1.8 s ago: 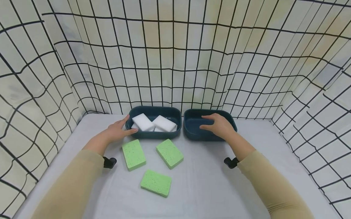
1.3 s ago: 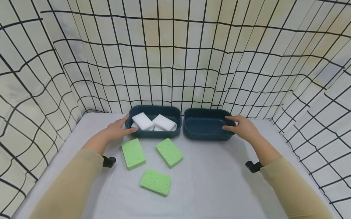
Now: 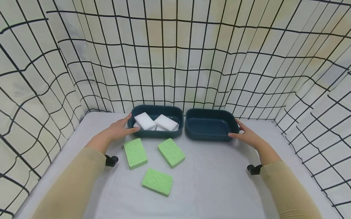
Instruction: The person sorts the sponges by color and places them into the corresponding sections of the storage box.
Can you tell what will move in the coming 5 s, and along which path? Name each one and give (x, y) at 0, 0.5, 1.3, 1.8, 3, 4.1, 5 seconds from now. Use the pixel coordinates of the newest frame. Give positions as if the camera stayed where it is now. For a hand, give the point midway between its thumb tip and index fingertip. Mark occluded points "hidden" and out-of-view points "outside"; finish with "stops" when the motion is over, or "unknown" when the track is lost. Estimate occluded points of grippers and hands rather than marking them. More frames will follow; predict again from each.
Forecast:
green sponge: (157, 182) (157, 182) (157, 182) (157, 182) (158, 182) (162, 162) (180, 133)
left hand: (129, 120) (129, 119) (134, 130) (140, 166) (143, 180) (148, 161) (166, 132)

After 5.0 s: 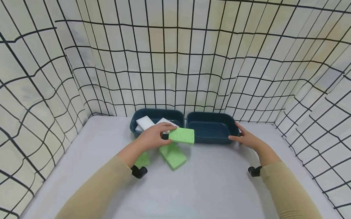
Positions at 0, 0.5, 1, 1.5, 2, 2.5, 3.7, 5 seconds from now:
green sponge: (182, 136) (193, 126) (204, 125) (210, 129) (208, 131) stops
left hand: (168, 134) (179, 124) (191, 122) (198, 126) (197, 128) (199, 125) (183, 132) (161, 152)

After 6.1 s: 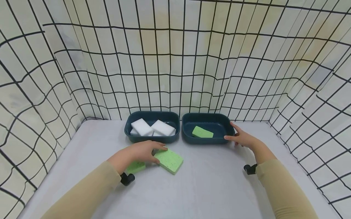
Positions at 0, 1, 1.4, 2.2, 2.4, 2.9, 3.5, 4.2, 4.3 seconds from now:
green sponge: (169, 160) (170, 160) (173, 153) (200, 126) (204, 127) (212, 129) (217, 131) stops
left hand: (157, 155) (159, 155) (162, 148) (188, 124) (192, 124) (202, 126) (206, 129) (207, 125) (206, 125)

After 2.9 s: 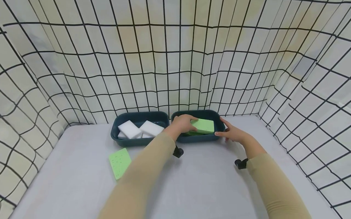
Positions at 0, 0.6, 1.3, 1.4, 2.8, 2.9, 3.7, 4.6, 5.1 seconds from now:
green sponge: (120, 163) (120, 163) (120, 163) (120, 163) (120, 163) (120, 163) (116, 168) (117, 171) (117, 171)
left hand: (192, 124) (195, 127) (197, 123) (195, 123) (135, 146) (130, 148) (112, 157) (114, 162) (114, 164)

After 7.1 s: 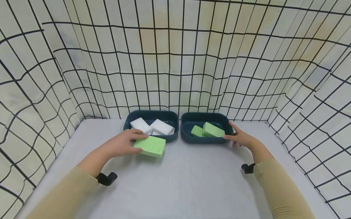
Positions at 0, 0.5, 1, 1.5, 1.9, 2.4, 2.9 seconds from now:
green sponge: (150, 146) (170, 131) (188, 122) (193, 124) (197, 125) (196, 129) (195, 129)
left hand: (139, 143) (159, 128) (178, 120) (183, 122) (187, 123) stops

